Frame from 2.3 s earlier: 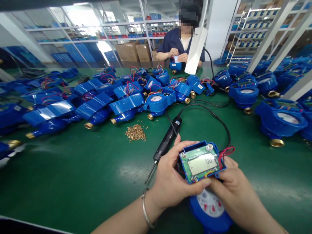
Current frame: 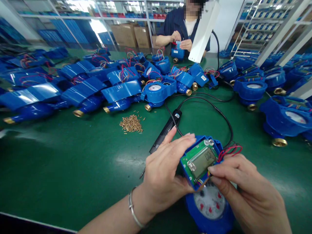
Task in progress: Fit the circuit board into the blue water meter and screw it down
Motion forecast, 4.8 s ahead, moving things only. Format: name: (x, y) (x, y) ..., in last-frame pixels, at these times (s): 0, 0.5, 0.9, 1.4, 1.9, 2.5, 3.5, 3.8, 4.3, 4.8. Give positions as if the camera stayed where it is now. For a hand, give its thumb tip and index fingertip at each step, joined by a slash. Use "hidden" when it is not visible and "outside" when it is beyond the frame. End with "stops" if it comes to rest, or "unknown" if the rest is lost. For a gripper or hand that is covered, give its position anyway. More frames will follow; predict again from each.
blue water meter: (208, 192) (209, 194) (210, 194) (209, 195) (210, 197) (208, 195) (206, 203) (205, 203) (204, 205) (204, 194)
green circuit board with LCD and wires: (201, 162) (204, 166) (206, 167) (199, 161) (203, 166) (203, 164) (204, 173) (207, 175) (207, 175) (197, 156)
left hand: (201, 174)/(195, 143) (215, 186)/(201, 146) (216, 192)/(203, 147) (214, 184)/(199, 141) (221, 194)/(203, 145) (217, 187)/(202, 144) (214, 199)/(205, 156) (214, 200)/(207, 158) (216, 199)/(207, 156) (204, 175)/(197, 141)
right hand: (216, 179)/(209, 176) (215, 178)/(214, 180) (218, 181)/(218, 185) (213, 177)/(237, 166) (210, 178)/(215, 160) (207, 176)/(210, 156) (219, 185)/(219, 183) (224, 183)/(218, 185) (219, 185)/(217, 188) (237, 169)/(242, 155)

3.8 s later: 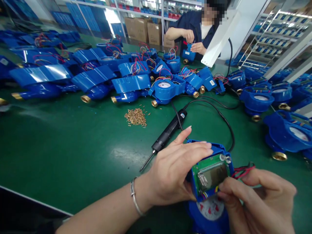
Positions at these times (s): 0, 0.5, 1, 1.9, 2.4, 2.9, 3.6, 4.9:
blue water meter: (210, 200) (208, 201) (208, 192) (213, 193) (215, 194) (217, 197) (216, 195) (208, 197)
green circuit board with LCD and wires: (211, 175) (212, 175) (203, 155) (202, 153) (203, 157) (208, 165) (206, 163) (206, 162)
left hand: (217, 199)/(217, 157) (219, 198)/(216, 156) (209, 174)/(205, 141) (206, 173)/(199, 136) (208, 176)/(203, 138) (212, 180)/(211, 145) (212, 178)/(213, 145) (205, 172)/(209, 154)
right hand: (226, 185)/(220, 186) (222, 186)/(220, 189) (243, 173)/(250, 160) (251, 167)/(251, 158) (254, 163)/(248, 152) (246, 172)/(253, 177) (242, 192)/(243, 180) (236, 174)/(243, 171)

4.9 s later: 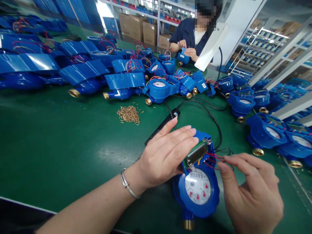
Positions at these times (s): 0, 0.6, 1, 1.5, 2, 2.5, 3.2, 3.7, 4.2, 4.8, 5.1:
blue water meter: (196, 182) (196, 182) (197, 181) (199, 181) (198, 181) (201, 186) (198, 184) (201, 182) (203, 178) stops
green circuit board with LCD and wires: (196, 153) (196, 153) (193, 147) (194, 148) (193, 146) (195, 145) (188, 142) (191, 149) (197, 158) (200, 160) (199, 160)
left hand: (194, 162)/(198, 145) (196, 163)/(197, 142) (198, 160)/(192, 131) (200, 161)/(195, 132) (199, 161)/(191, 131) (201, 163)/(191, 132) (198, 159)/(187, 129) (195, 163)/(191, 132) (200, 175)/(200, 139) (204, 177)/(203, 142) (205, 180)/(205, 141)
right hand: (220, 163)/(226, 160) (222, 163)/(222, 161) (224, 167)/(216, 162) (221, 164)/(224, 164) (211, 163)/(207, 161) (223, 176)/(212, 171) (192, 150)/(197, 153) (230, 163)/(232, 159) (225, 159)/(221, 160) stops

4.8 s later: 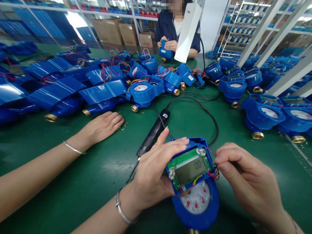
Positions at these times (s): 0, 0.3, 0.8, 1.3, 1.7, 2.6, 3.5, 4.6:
blue water meter: (195, 190) (195, 191) (196, 190) (195, 190) (196, 190) (197, 193) (197, 188) (190, 186)
green circuit board with LCD and wires: (189, 169) (189, 169) (190, 169) (189, 169) (189, 168) (179, 154) (177, 140) (183, 139)
left hand: (197, 187)/(188, 149) (198, 191)/(189, 149) (197, 189)/(189, 149) (197, 188)/(191, 148) (197, 184)/(191, 147) (189, 173)/(175, 136) (191, 161)/(177, 124) (192, 162)/(189, 123)
right hand: (218, 164)/(215, 167) (217, 163)/(214, 165) (215, 164)/(215, 169) (213, 165)/(215, 172) (210, 166)/(212, 173) (201, 169)/(194, 165) (184, 156)/(182, 142) (185, 170)/(171, 126)

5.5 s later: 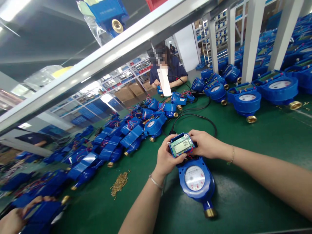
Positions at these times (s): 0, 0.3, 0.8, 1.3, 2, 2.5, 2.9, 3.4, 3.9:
blue water meter: (194, 175) (194, 176) (194, 177) (194, 177) (192, 175) (192, 164) (193, 165) (198, 174) (202, 178)
green circuit board with LCD and wires: (181, 146) (183, 145) (183, 146) (182, 145) (181, 153) (184, 156) (187, 154) (191, 151) (193, 151)
left hand: (187, 155)/(177, 136) (188, 154)/(179, 137) (188, 155)/(180, 139) (188, 154)/(178, 138) (187, 163)/(178, 140) (189, 171)/(183, 143) (192, 166)/(186, 143) (196, 161)/(189, 143) (197, 161)/(190, 145)
right hand: (186, 153)/(185, 147) (187, 151)/(190, 148) (192, 156)/(192, 156) (190, 151)/(193, 150) (196, 155)/(191, 156) (201, 158)/(193, 158) (202, 157)/(195, 156) (202, 156)/(199, 156) (200, 156)/(196, 153)

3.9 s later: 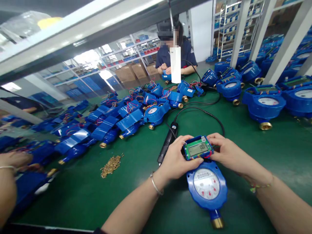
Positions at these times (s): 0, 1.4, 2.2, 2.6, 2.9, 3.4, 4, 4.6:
right hand: (205, 155)/(201, 151) (211, 159)/(206, 146) (211, 155)/(211, 148) (209, 154)/(209, 151) (210, 157)/(208, 155) (209, 161)/(210, 156) (203, 159)/(214, 156) (204, 162)/(211, 154)

